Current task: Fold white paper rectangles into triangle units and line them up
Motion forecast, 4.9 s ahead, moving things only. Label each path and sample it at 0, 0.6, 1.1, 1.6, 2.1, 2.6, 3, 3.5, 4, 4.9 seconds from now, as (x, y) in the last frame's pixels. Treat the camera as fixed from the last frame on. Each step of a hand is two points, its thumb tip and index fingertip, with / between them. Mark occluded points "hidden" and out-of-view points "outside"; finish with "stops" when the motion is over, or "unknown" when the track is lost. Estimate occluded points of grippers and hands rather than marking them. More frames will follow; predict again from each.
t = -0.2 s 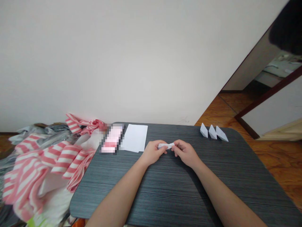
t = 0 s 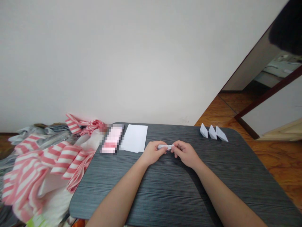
left hand: (167, 147)/(168, 151) (167, 148)/(169, 152) (167, 147)/(169, 152) (166, 147)/(169, 151) (166, 147)/(169, 150) (167, 147)/(168, 151) (168, 148)/(169, 151) (167, 146)/(168, 150) (166, 145)/(167, 143) (165, 143)/(167, 146)

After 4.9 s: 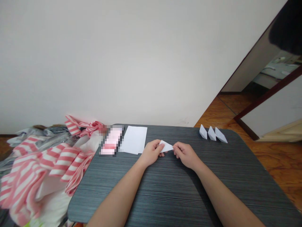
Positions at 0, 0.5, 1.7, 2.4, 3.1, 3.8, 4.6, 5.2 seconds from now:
folded white paper: (166, 146) (167, 142) (167, 146) (168, 146) (170, 152) (168, 150) (169, 147) (167, 146)
left hand: (165, 145)/(166, 147) (163, 143)/(166, 144) (164, 145)/(167, 145) (166, 148)/(168, 141) (171, 156)/(172, 150) (169, 152)/(169, 144) (167, 149)/(167, 140) (167, 149)/(166, 145)
right hand: (175, 148)/(175, 154) (178, 144)/(178, 150) (176, 147)/(176, 152) (174, 148)/(173, 148) (172, 150)/(169, 149) (171, 151)/(168, 148) (176, 148)/(169, 144) (176, 148)/(171, 139)

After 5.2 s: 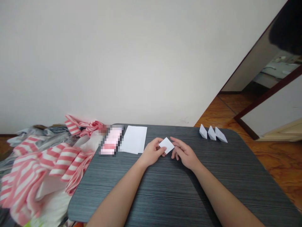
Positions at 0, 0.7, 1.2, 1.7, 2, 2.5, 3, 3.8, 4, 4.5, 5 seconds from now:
folded white paper: (167, 146) (167, 147) (168, 148) (169, 151) (170, 153) (171, 154) (168, 151) (167, 150) stops
left hand: (167, 148)/(166, 144) (167, 150)/(166, 145) (168, 151)/(168, 149) (168, 154)/(168, 153) (169, 155)/(168, 156) (170, 156)/(168, 157) (169, 153)/(168, 154) (166, 146)/(167, 154) stops
right hand: (176, 147)/(171, 139) (173, 147)/(170, 149) (173, 147)/(171, 151) (173, 147)/(172, 152) (171, 148)/(170, 149) (173, 147)/(173, 153) (171, 149)/(170, 153) (171, 148)/(170, 154) (172, 148)/(170, 153) (172, 147)/(170, 152) (172, 152)/(169, 148)

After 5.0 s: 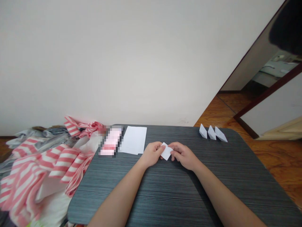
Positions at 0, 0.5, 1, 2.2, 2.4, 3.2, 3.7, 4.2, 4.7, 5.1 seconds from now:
right hand: (172, 152)/(169, 148) (172, 152)/(169, 153) (173, 149)/(172, 152) (173, 148)/(172, 152) (173, 148)/(173, 155) (174, 148)/(176, 154) (171, 150)/(173, 156) (170, 151)/(171, 157) (171, 149)/(173, 156) (172, 149)/(174, 156)

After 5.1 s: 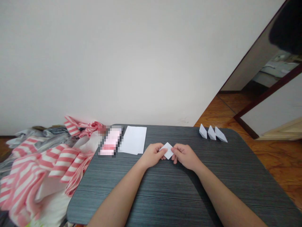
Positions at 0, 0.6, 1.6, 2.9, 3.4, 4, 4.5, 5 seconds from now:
left hand: (167, 149)/(167, 155) (167, 150)/(166, 155) (164, 144)/(164, 151) (164, 144)/(166, 152) (164, 145)/(165, 152) (164, 145)/(165, 152) (165, 145)/(166, 153) (166, 146)/(169, 153)
right hand: (172, 149)/(174, 157) (171, 150)/(174, 158) (175, 146)/(176, 154) (176, 146)/(176, 154) (175, 146)/(176, 153) (176, 146)/(177, 153) (175, 151)/(170, 146) (177, 146)/(171, 145)

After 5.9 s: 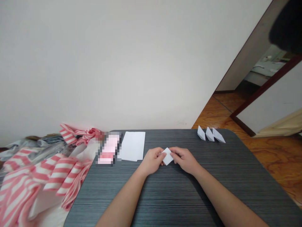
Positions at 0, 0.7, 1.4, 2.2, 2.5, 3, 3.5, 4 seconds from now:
right hand: (172, 154)/(167, 152) (172, 157)/(167, 156) (170, 161)/(165, 160) (171, 155)/(169, 151) (171, 154)/(172, 161) stops

